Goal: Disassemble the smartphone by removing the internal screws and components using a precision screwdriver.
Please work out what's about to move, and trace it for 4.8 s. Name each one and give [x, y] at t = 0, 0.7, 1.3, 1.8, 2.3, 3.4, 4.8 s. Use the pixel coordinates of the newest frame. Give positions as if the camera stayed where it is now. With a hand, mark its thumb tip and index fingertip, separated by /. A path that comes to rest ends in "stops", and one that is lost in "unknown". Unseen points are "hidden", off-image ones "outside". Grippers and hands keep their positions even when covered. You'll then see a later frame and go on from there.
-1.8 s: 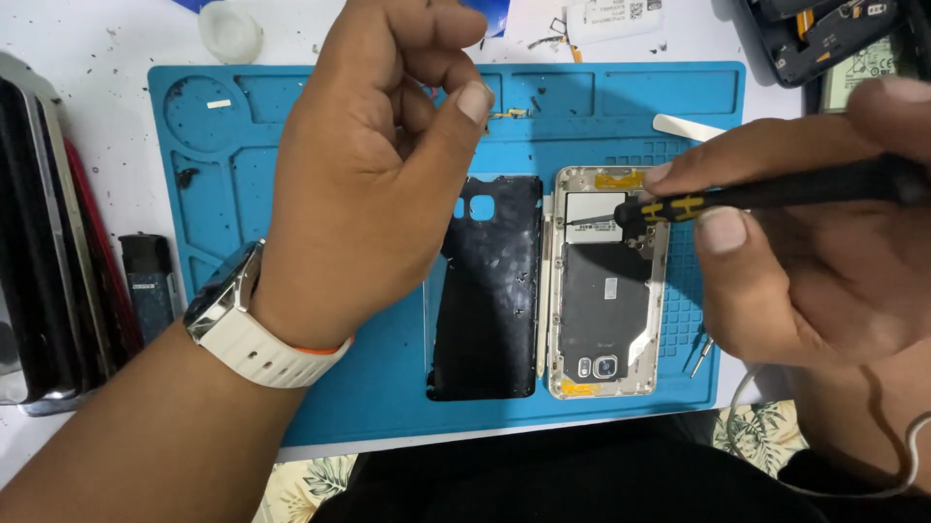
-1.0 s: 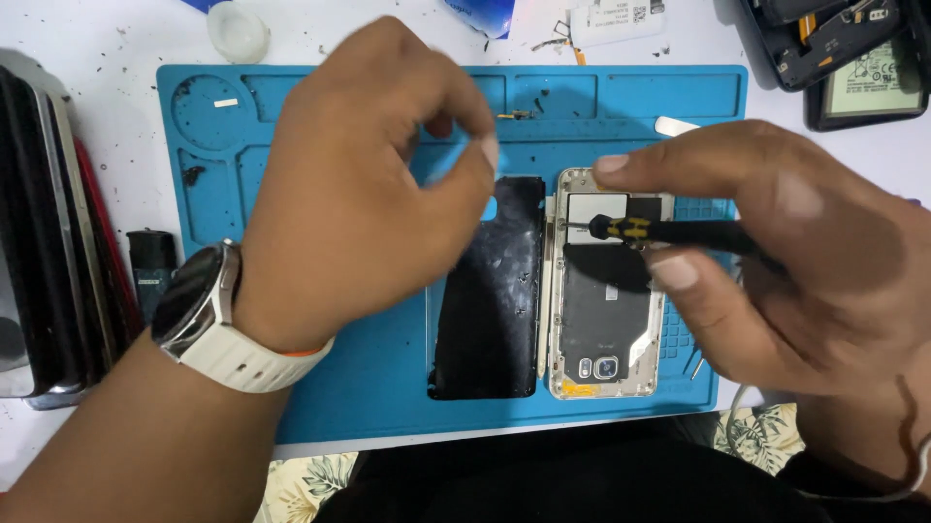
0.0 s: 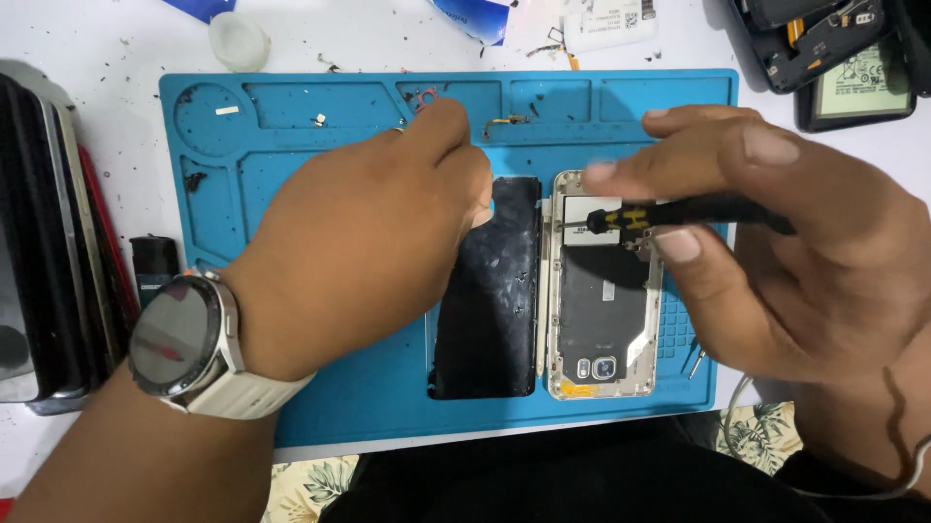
black and yellow precision screwdriver: [672, 214] [659, 220] [663, 206] [655, 226] [652, 235] [798, 217] [843, 133]
left hand: [442, 197]/[444, 210] [493, 139]/[508, 95] [506, 126]/[529, 90] [502, 148]/[556, 111] [528, 183]/[564, 107] [560, 208]/[576, 111] [517, 145]/[524, 65]
right hand: [682, 234]/[750, 144] [668, 254]/[666, 161] [692, 228]/[641, 195] [662, 253]/[692, 229] [645, 274]/[681, 252] [915, 238]/[779, 190] [842, 122]/[914, 28]

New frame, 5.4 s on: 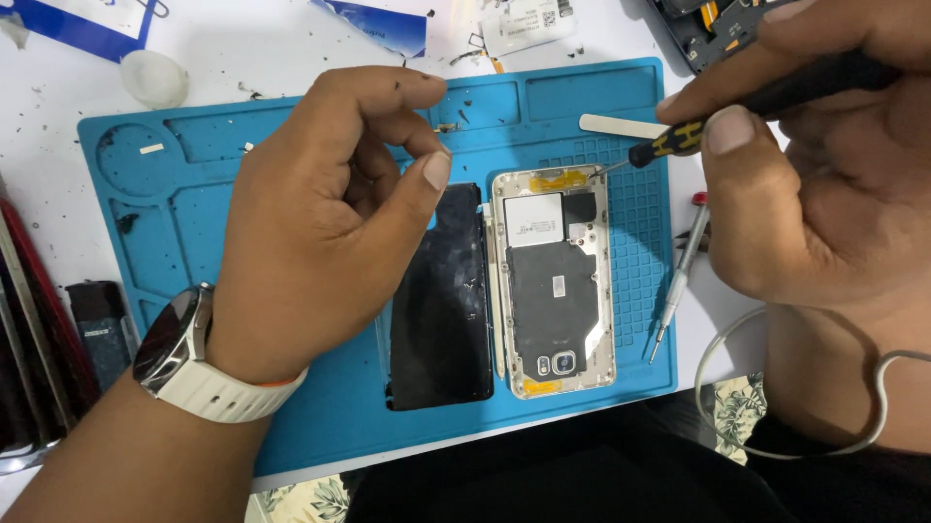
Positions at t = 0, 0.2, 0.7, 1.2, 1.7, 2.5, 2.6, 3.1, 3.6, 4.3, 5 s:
black and yellow precision screwdriver: [739, 116] [737, 116] [737, 115] [707, 143] [712, 134] [689, 163] [690, 160] [691, 152] [703, 118] [695, 147] [704, 123]
left hand: [434, 163]/[431, 93] [434, 162]/[431, 92] [434, 165]/[432, 97] [424, 156]/[427, 107] [363, 277]/[387, 266] [377, 274]/[366, 294] [371, 266]/[363, 294] [471, 208]/[472, 186] [456, 189]/[458, 159] [413, 162]/[465, 140] [456, 198]/[476, 130]
right hand: [724, 113]/[772, 36] [723, 114]/[769, 38] [719, 117]/[769, 29] [664, 163]/[703, 87] [721, 146]/[723, 126] [728, 186]/[693, 115] [691, 203]/[700, 117] [657, 187]/[691, 96] [702, 130]/[667, 72] [669, 179]/[696, 94] [714, 143]/outside

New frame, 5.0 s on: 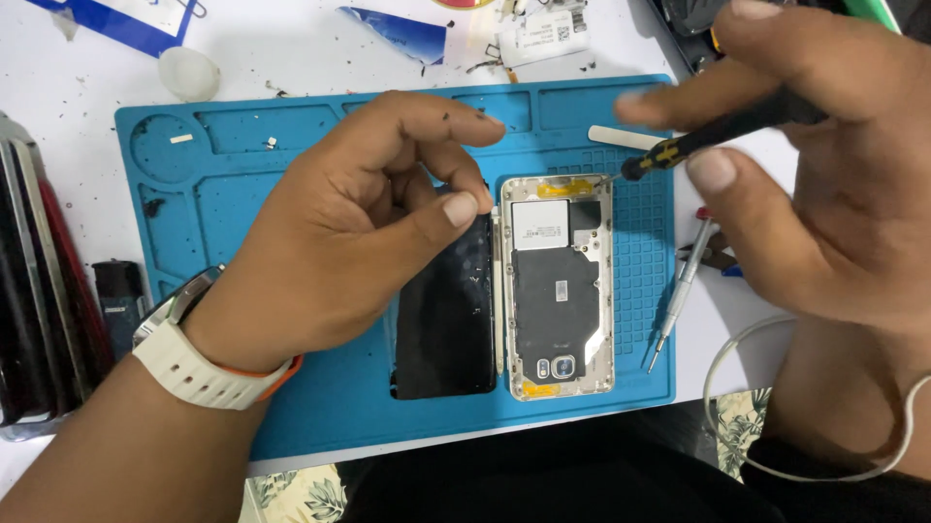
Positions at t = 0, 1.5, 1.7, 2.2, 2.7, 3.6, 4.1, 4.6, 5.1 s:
black and yellow precision screwdriver: [707, 137] [697, 185] [697, 188] [689, 197] [702, 194] [767, 140] [756, 154] stops
left hand: [467, 197]/[489, 134] [475, 219]/[507, 142] [477, 218]/[501, 141] [485, 225]/[493, 139] [449, 188]/[448, 140] [390, 274]/[385, 285] [396, 271]/[379, 285] stops
right hand: [716, 156]/[741, 20] [725, 183]/[674, 154] [710, 186]/[668, 162] [704, 195]/[717, 138] [729, 188]/[671, 154] [731, 132]/[802, 68] [716, 150]/[778, 89] [716, 153]/[782, 89] [713, 151]/[776, 94]

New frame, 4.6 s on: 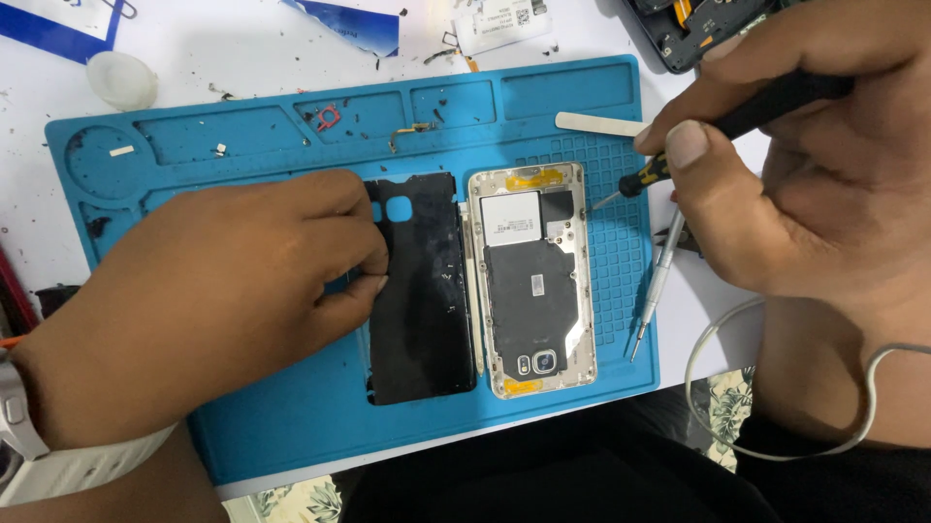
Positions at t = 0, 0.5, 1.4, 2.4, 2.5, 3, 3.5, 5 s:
black and yellow precision screwdriver: [720, 128] [722, 132] [694, 167] [690, 161] [685, 187] [684, 179] [683, 176] [688, 188]
left hand: [366, 277]/[344, 286] [366, 277]/[346, 282] [380, 275]/[363, 267] [431, 253]/[435, 228] [433, 253]/[440, 227] [432, 244]/[449, 221] [428, 240]/[453, 211] [411, 202]/[460, 154]
right hand: [678, 130]/[741, 58] [675, 128]/[735, 64] [688, 228]/[675, 101] [708, 183]/[684, 46] [670, 226]/[652, 137] [641, 230]/[654, 124] [690, 233]/[663, 104] [672, 205]/[650, 127]

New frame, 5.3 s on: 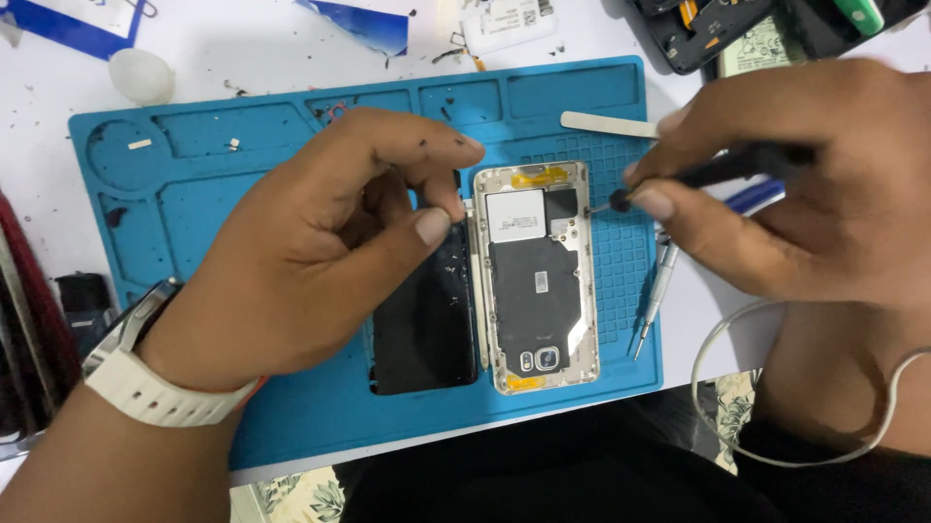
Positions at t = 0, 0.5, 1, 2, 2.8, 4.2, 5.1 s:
black and yellow precision screwdriver: [695, 176] [677, 204] [673, 218] [696, 212] [683, 181] [629, 238] [626, 239]
left hand: [429, 213]/[466, 156] [447, 229]/[470, 141] [449, 234]/[480, 149] [451, 222]/[465, 140] [435, 274]/[419, 287] [527, 332]/[532, 239] [409, 202]/[425, 214]
right hand: [645, 207]/[643, 178] [701, 218]/[632, 169] [674, 243]/[634, 184] [703, 221]/[636, 181] [658, 181]/[696, 115] [697, 264]/[638, 179] [640, 313]/[624, 262]

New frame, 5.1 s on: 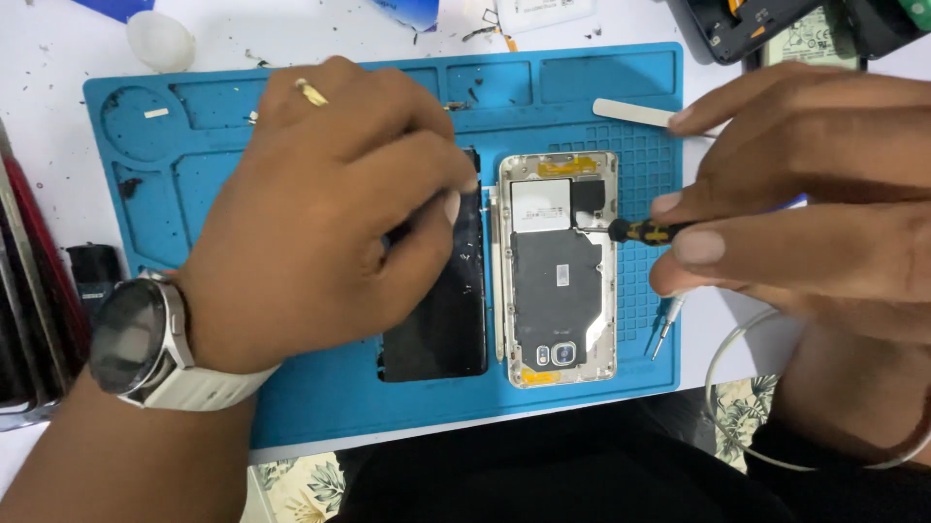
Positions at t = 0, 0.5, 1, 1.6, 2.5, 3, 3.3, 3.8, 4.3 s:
black and yellow precision screwdriver: [666, 231] [656, 236] [662, 223] [751, 156] [722, 167] [722, 172] [721, 176] [793, 177] [735, 200]
left hand: [438, 183]/[454, 197] [452, 219]/[434, 248] [430, 231]/[464, 243] [494, 210]/[485, 187] [489, 199]/[514, 139] [494, 195]/[512, 128] [492, 193]/[514, 126] [468, 167]/[480, 130] [479, 178]/[484, 150]
right hand: [673, 310]/[667, 255] [675, 305]/[676, 258] [689, 290]/[673, 231] [848, 129]/[775, 119] [837, 149]/[735, 111] [835, 155]/[736, 125] [832, 167]/[738, 129] [905, 148]/[787, 131] [761, 207]/[771, 129]

